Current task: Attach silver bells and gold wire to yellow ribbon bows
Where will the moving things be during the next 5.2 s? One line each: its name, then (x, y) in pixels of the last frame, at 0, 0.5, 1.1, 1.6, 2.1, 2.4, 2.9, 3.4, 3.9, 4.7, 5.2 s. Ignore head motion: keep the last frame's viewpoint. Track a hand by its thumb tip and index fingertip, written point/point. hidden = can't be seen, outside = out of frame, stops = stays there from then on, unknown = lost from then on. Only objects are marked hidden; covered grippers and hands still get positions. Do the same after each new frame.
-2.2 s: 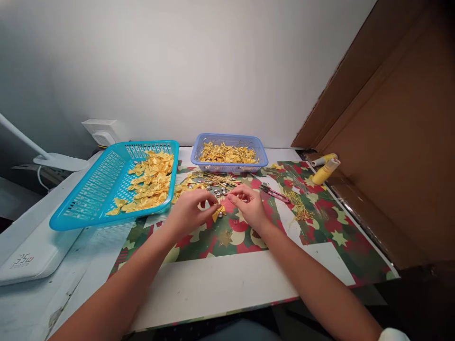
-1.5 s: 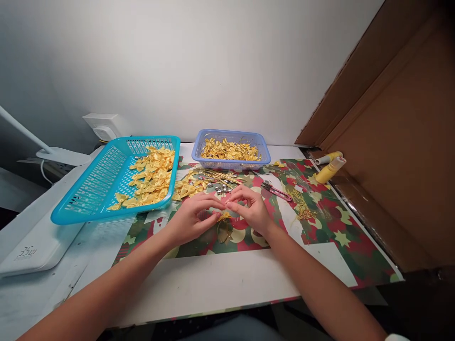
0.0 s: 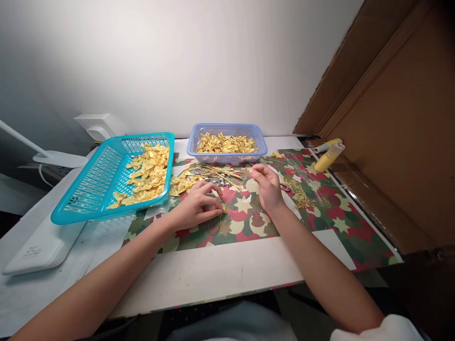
yellow ribbon bow with silver bell and gold wire: (223, 209) (220, 206) (215, 206) (214, 206) (214, 206) (213, 206) (212, 208) (221, 220) (213, 211) stops
pink thread snips: (285, 188) (285, 188) (285, 188) (285, 188) (285, 188) (285, 188) (285, 188) (285, 188) (267, 180) (241, 202) (233, 207)
left hand: (221, 210)/(221, 215) (219, 204)/(217, 211) (213, 209)/(215, 213) (213, 209)/(214, 211) (210, 208)/(213, 211) (209, 207)/(212, 212) (209, 209)/(211, 214) (222, 212)/(217, 218) (219, 206)/(217, 205) (225, 211)/(229, 196) (226, 213)/(229, 197)
right hand: (250, 171)/(251, 174) (234, 189)/(232, 176) (222, 208)/(223, 212) (222, 209)/(223, 213) (225, 209)/(227, 214) (225, 213)/(229, 219) (234, 204)/(240, 207) (237, 183)/(238, 188) (254, 180)/(259, 173) (242, 202)/(242, 204) (235, 209)/(237, 210)

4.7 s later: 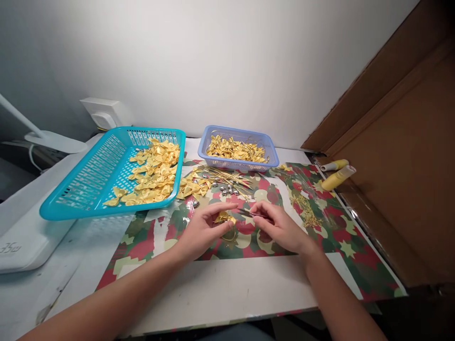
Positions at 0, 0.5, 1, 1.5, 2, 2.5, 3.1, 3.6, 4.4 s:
yellow ribbon bow with silver bell and gold wire: (225, 219) (227, 220) (228, 223) (217, 218) (224, 210) (229, 222) (230, 212) (231, 209) (230, 213)
pink thread snips: (255, 215) (246, 220) (246, 221) (268, 201) (271, 203) stops
left hand: (236, 222)/(240, 207) (237, 225)/(241, 208) (239, 227)/(241, 209) (226, 220)/(224, 192) (227, 212)/(221, 202) (236, 219)/(231, 218) (228, 213)/(225, 213) (228, 214)/(225, 223) (222, 214)/(218, 229)
right hand: (254, 215)/(253, 216) (246, 222)/(247, 222) (245, 219)/(247, 222) (265, 200)/(266, 200) (230, 212)/(232, 214) (236, 216)/(236, 209) (232, 215)/(233, 220) (235, 216)/(235, 225) (237, 220)/(243, 229)

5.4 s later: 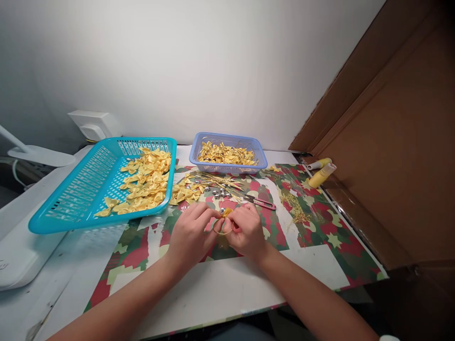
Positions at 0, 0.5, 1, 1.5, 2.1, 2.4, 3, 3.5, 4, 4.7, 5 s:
yellow ribbon bow with silver bell and gold wire: (225, 213) (225, 214) (223, 214) (222, 212) (224, 212) (220, 210) (213, 212) (216, 213) (216, 214) (221, 221) (222, 220)
pink thread snips: (262, 203) (262, 203) (262, 203) (262, 203) (262, 203) (262, 203) (262, 203) (262, 203) (258, 200) (239, 216) (237, 218)
left hand: (219, 219)/(218, 222) (218, 219)/(216, 227) (222, 217)/(221, 211) (223, 220)/(215, 214) (222, 221)/(221, 219) (222, 216)/(218, 212) (213, 214)/(214, 211) (223, 219)/(224, 216) (221, 211)/(211, 208) (226, 217)/(224, 214) (226, 218)/(225, 214)
right hand: (228, 219)/(231, 230) (231, 218)/(235, 230) (231, 214)/(227, 220) (227, 219)/(231, 225) (225, 216)/(229, 229) (236, 205)/(233, 221) (231, 211)/(231, 220) (230, 200)/(228, 208) (257, 201)/(258, 201) (240, 219)/(240, 218) (238, 220)/(238, 223)

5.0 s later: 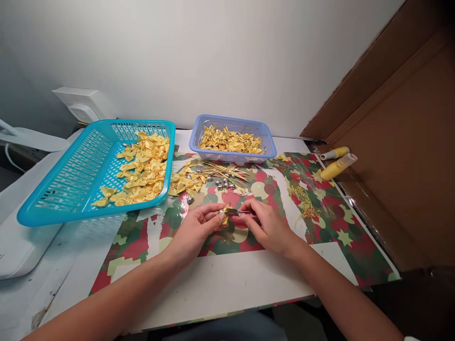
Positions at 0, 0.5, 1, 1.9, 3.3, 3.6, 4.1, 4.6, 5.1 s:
yellow ribbon bow with silver bell and gold wire: (225, 215) (224, 213) (220, 171) hidden hidden hidden hidden hidden hidden
pink thread snips: (241, 213) (247, 208) (266, 191) (270, 194) stops
left hand: (229, 214)/(228, 207) (228, 212)/(227, 207) (219, 170)/(218, 164) (195, 202)/(197, 207) (219, 204)/(220, 203) (219, 208)/(218, 208) (211, 196)/(209, 207) (212, 197)/(216, 200) (219, 206)/(220, 210)
right hand: (241, 216)/(241, 218) (250, 206)/(248, 211) (264, 192)/(265, 192) (236, 199)/(233, 199) (214, 199)/(215, 195) (213, 199)/(212, 203) (218, 201)/(217, 206) (219, 207)/(216, 213) (224, 202)/(222, 207)

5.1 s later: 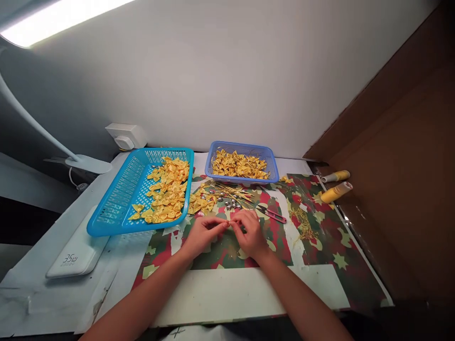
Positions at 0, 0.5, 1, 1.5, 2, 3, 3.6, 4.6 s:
thin gold wire strand: (230, 223) (224, 222) (222, 220) (228, 224) (228, 226) (226, 222) (223, 231) (223, 227)
left hand: (229, 225)/(229, 227) (224, 219)/(225, 221) (219, 213)/(222, 220) (228, 227)/(229, 228) (229, 226)/(226, 229) (228, 225)/(222, 224) (225, 237)/(216, 229) (227, 234)/(224, 230)
right hand: (234, 222)/(232, 226) (227, 229)/(223, 215) (228, 224)/(227, 229) (230, 224)/(228, 228) (227, 227)/(227, 226) (226, 223)/(228, 227) (223, 229)/(226, 233) (225, 226)/(228, 227)

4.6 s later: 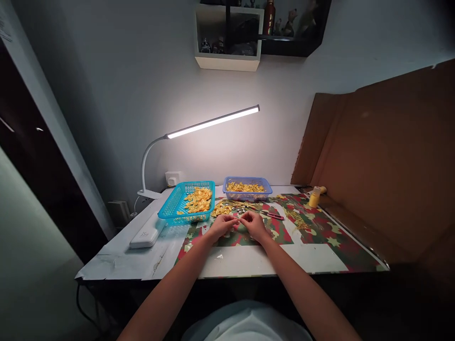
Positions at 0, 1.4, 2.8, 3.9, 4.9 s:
left hand: (241, 221)/(239, 225) (236, 213)/(235, 214) (235, 211)/(232, 219) (236, 214)/(235, 216) (239, 218)/(233, 226)

